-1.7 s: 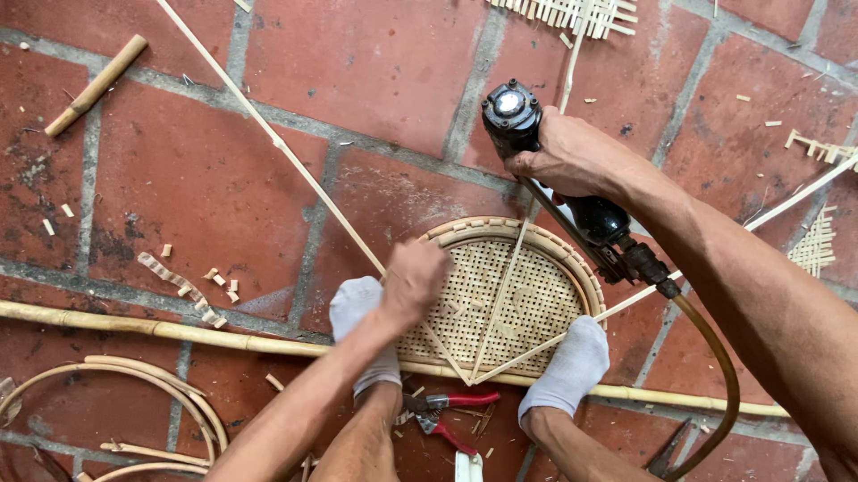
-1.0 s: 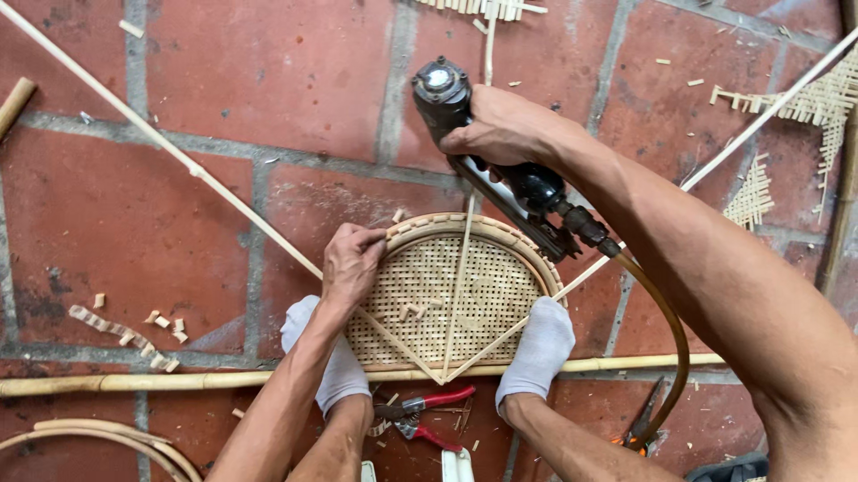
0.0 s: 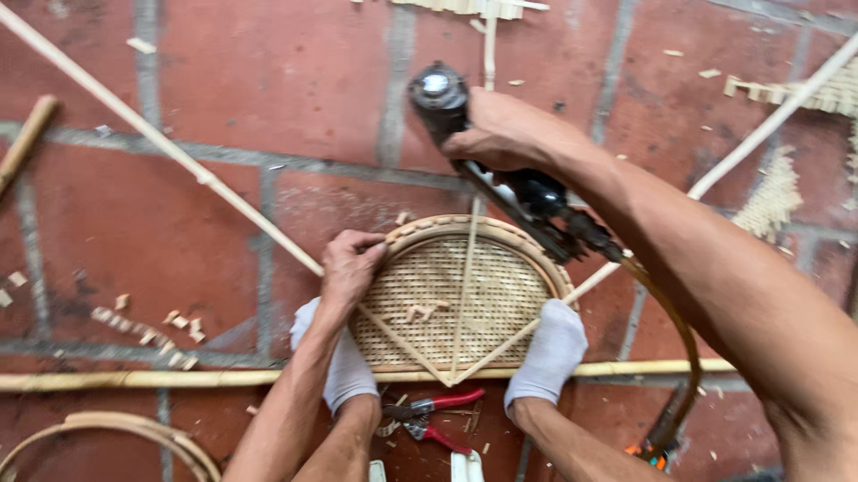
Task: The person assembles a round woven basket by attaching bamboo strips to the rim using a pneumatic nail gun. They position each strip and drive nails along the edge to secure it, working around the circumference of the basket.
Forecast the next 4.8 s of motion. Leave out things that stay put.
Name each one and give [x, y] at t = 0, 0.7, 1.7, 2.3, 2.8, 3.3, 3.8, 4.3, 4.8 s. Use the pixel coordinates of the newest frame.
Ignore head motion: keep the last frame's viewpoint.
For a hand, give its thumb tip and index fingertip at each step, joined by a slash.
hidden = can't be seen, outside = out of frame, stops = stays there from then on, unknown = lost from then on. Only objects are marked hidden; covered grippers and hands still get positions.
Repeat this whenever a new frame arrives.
black pneumatic nail gun: [499, 167] [497, 165] [387, 202] [387, 207] [387, 206] [460, 177] [476, 189] [469, 186] [478, 183]
left hand: [381, 246]/[379, 235] [385, 246]/[383, 238] [384, 245]/[383, 239] [383, 246]/[383, 242] [384, 246]/[383, 242] [408, 308]/[409, 295] [414, 318]/[410, 317] [369, 235]/[365, 235] [370, 246]/[374, 237]
right hand: [451, 150]/[463, 151] [439, 151]/[461, 154] [325, 198]/[352, 203] [333, 204]/[361, 203] [335, 205]/[364, 202] [397, 171]/[410, 144] [412, 182]/[425, 161] [413, 181]/[422, 162] [418, 179]/[431, 156]

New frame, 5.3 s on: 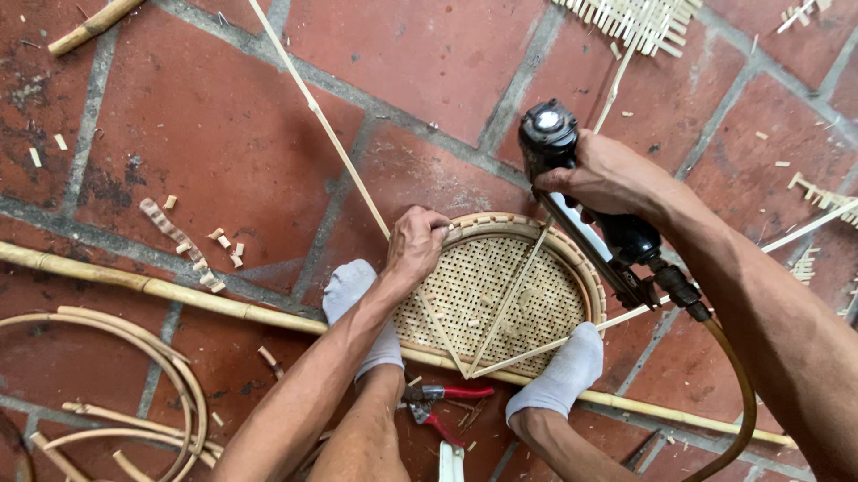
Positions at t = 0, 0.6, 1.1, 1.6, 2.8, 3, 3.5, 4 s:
black pneumatic nail gun: [593, 204] [572, 194] [493, 205] [477, 200] [563, 217] [571, 218] [578, 206] [583, 202]
left hand: [444, 230]/[447, 225] [445, 230]/[449, 225] [439, 230]/[447, 226] [437, 236]/[444, 232] [484, 301]/[483, 293] [484, 298]/[481, 298] [440, 225]/[435, 221] [430, 225]/[428, 234]
right hand: [538, 184]/[552, 181] [515, 175]/[523, 154] [431, 188]/[452, 186] [423, 181]/[440, 192] [516, 194]/[544, 166] [519, 191]/[532, 176] [521, 180]/[539, 167] [525, 179]/[539, 167]

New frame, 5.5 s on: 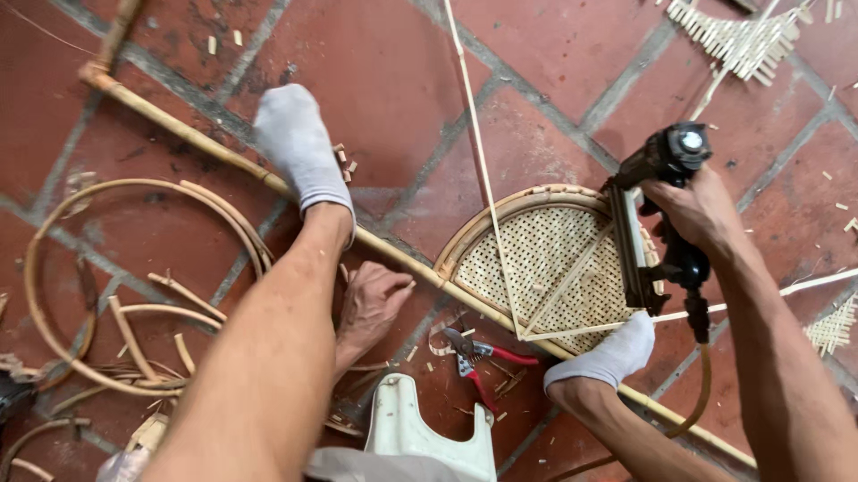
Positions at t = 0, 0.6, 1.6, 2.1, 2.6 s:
black pneumatic nail gun: [664, 217] [669, 200] [673, 194] [503, 233] [481, 250]
small rattan spacer piece: [410, 284] [444, 260] [454, 266] [459, 277] [461, 285]
left hand: [399, 282]/[399, 278] [444, 263]/[444, 258] [451, 270]/[451, 264] [455, 279]/[445, 266] [460, 290]/[447, 280]
right hand: [645, 182]/[648, 172] [653, 174]/[656, 167] [645, 170]/[653, 163] [452, 226]/[464, 216] [438, 248]/[452, 251]

